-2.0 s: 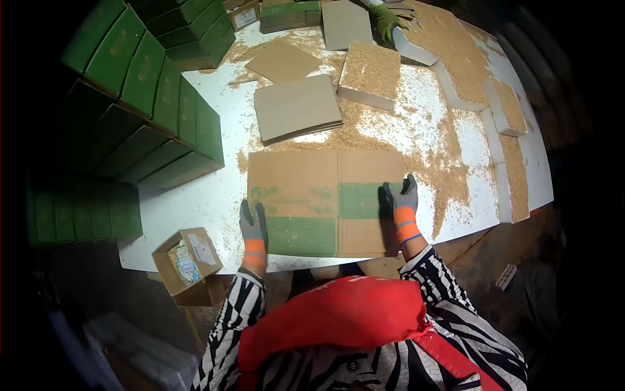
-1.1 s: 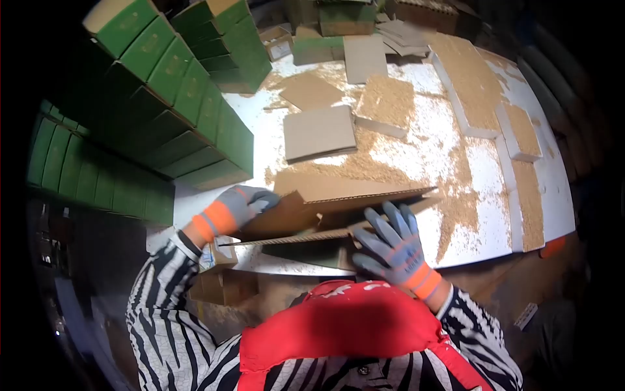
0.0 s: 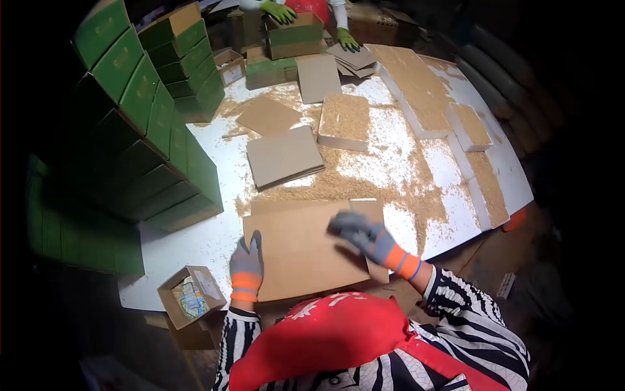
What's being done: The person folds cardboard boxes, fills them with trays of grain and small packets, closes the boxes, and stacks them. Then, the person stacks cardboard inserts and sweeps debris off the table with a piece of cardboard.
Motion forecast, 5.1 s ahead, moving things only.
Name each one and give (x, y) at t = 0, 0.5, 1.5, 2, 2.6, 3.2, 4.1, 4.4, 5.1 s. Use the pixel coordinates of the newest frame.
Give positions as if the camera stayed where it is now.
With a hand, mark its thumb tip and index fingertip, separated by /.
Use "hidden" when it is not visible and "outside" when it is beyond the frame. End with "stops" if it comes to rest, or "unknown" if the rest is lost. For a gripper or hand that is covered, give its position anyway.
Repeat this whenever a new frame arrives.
green and brown cardboard box: (308, 251) (322, 243) (348, 236) (331, 240) (329, 237) (344, 232) (344, 232) (344, 232) (345, 194)
white foam tray of grain: (489, 198) (489, 198) (471, 195) (345, 237) (335, 233) (334, 237) (334, 237) hidden hidden
flat cardboard insert sheet: (285, 156) (285, 156) (285, 156) (285, 156) (285, 156) (285, 156) (303, 131) (346, 231) (351, 203)
left hand: (258, 240)/(248, 239) (244, 213)/(266, 213) (285, 217)/(285, 220) (276, 219)/(287, 216) (268, 215)/(284, 212) (180, 280)/(174, 277) (240, 252)/(236, 237) (284, 261)/(270, 245) (317, 214)/(301, 208)
right hand: (346, 238)/(338, 224) (357, 288)/(350, 272) (499, 215)/(496, 206) (391, 236)/(396, 202) (379, 225)/(382, 190) (307, 163)/(291, 139) (355, 146)/(334, 132) (378, 246)/(365, 239) (395, 188)/(381, 181)

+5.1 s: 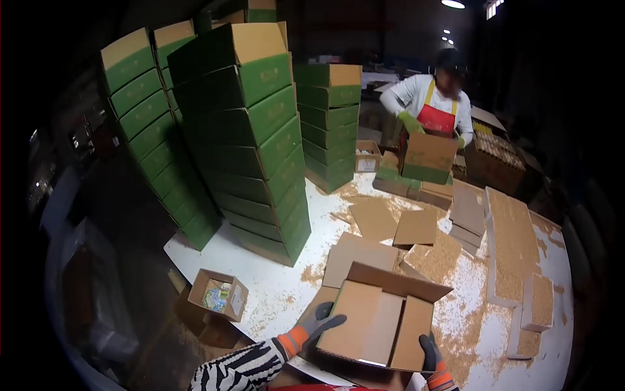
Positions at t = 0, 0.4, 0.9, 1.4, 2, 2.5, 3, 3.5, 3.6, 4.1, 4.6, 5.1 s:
green and brown cardboard box: (381, 318) (376, 43) (217, 24) hidden hidden hidden hidden hidden hidden hidden hidden hidden
green and brown cardboard box: (342, 327) (342, 327) (342, 327) (342, 327) (358, 328) (350, 336) (350, 326) (342, 321) (339, 314) (338, 337) (342, 316) (323, 347)
left hand: (346, 318)/(342, 306) (166, 96)/(164, 84) (176, 70)/(180, 72) (210, 164)/(194, 142) (300, 311)/(284, 298) (323, 331)/(323, 327) (321, 293)/(314, 280) (313, 305)/(323, 317) (323, 326)/(318, 302) (317, 318)/(309, 303) (286, 286)/(309, 293) (317, 303)/(314, 292)
right hand: (422, 336)/(418, 324) (445, 95)/(421, 84) (263, 16)/(279, 28) (349, 231)/(354, 221) (433, 341)/(436, 335) (390, 353)/(407, 326) outside/(414, 384) (374, 353)/(374, 337) (369, 346)/(373, 321) (415, 316)/(419, 305) (374, 359)/(379, 353) (421, 297)/(424, 284)

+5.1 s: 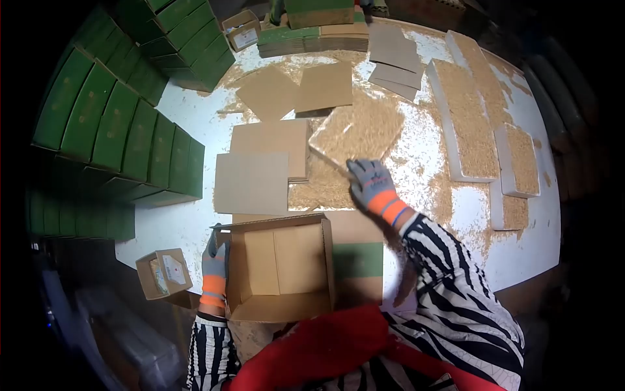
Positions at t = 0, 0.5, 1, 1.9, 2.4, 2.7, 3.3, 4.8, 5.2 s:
white foam tray of grain: (357, 134) (364, 177) (400, 201) (289, 266) (289, 266) (289, 266) hidden hidden hidden
flat cardboard insert sheet: (251, 183) (251, 183) (251, 183) (251, 183) (253, 169) (271, 144) (280, 263) hidden hidden
left hand: (225, 244)/(219, 230) (223, 243)/(219, 231) (230, 238)/(226, 225) (158, 267)/(151, 266) (164, 272)/(159, 273) (154, 273)/(149, 270) (199, 284)/(201, 266) unknown
right hand: (352, 182)/(351, 162) (400, 160)/(397, 143) (452, 265)/(464, 238) (238, 218)/(248, 213) (258, 173)/(268, 154) (296, 160)/(297, 147) (306, 303)/(294, 296) unknown

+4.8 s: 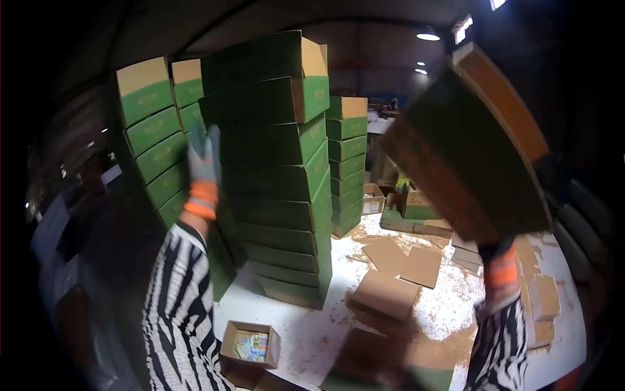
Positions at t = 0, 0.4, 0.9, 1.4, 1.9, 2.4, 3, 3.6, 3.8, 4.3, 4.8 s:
green and brown cardboard box: (467, 152) (351, 15) (262, 19) (254, 24) (254, 24) hidden hidden hidden hidden hidden hidden
small cardboard box of colorful packets: (250, 345) (250, 345) (250, 345) (250, 345) (250, 345) (250, 345) (300, 361) hidden hidden hidden hidden
tall stack of green boxes: (273, 186) (273, 186) (273, 186) (273, 186) (273, 186) (273, 186) (273, 186) (273, 186) (273, 169) (258, 166) (242, 162)
left hand: (208, 137)/(197, 122) (200, 76)/(208, 73) (207, 93)/(211, 90) (201, 123)/(204, 114) (208, 113)/(213, 119) (211, 161)/(214, 154) (276, 337)/(274, 332) (223, 207)/(218, 194) (225, 193)/(214, 187) (220, 178)/(211, 176) (214, 176)/(205, 167)
right hand: (505, 212)/(488, 193) (374, 11)/(346, 20) (310, 39)/(320, 55) (319, 78)/(314, 79) (327, 122)/(330, 115) (321, 192)/(333, 177) (376, 376)/(377, 358) (338, 253)/(346, 249) (329, 249)/(325, 246) (314, 242)/(311, 237) (297, 234)/(297, 231)

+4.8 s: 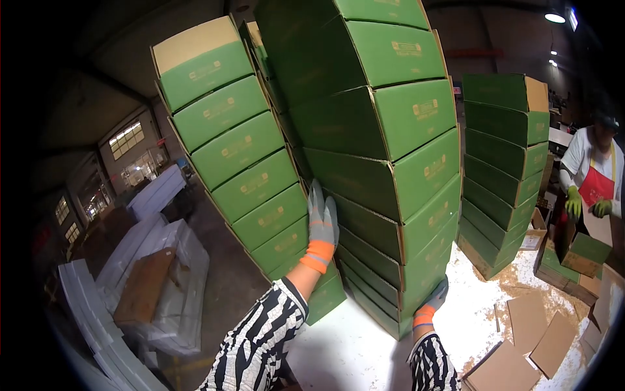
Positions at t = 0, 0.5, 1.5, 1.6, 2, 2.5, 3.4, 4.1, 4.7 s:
tall stack of green boxes: (381, 176) (390, 232) (359, 254) stops
tall stack of green boxes: (244, 166) (244, 166) (244, 166) (244, 166) (244, 166) (244, 166) (246, 172) (261, 224) (264, 219)
left hand: (330, 197)/(316, 180) (313, 215)/(313, 206) (359, 388)/(363, 387) (362, 390)/(365, 388) (359, 385)/(363, 389) (262, 324)/(264, 317) (235, 206)/(233, 193) (247, 213)/(245, 202) unknown
right hand: (443, 283)/(443, 276) (451, 280)/(446, 276) (368, 368)/(369, 359) (370, 367)/(370, 359) (372, 378)/(368, 371) (335, 377)/(342, 369) (289, 302)/(322, 296) (292, 305)/(321, 292) (285, 302)/(317, 290)

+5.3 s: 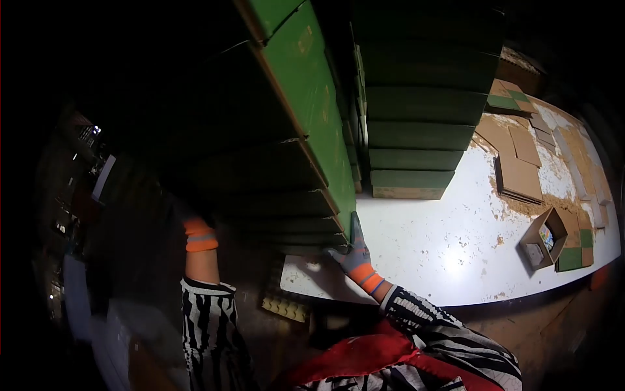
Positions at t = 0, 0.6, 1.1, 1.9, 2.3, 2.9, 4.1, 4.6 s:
tall stack of green boxes: (264, 137) (270, 135) (272, 139) (283, 181) (284, 175) (226, 41) hidden hidden
right hand: (328, 252)/(355, 216) (327, 242)/(355, 211) (328, 237)/(354, 209) stops

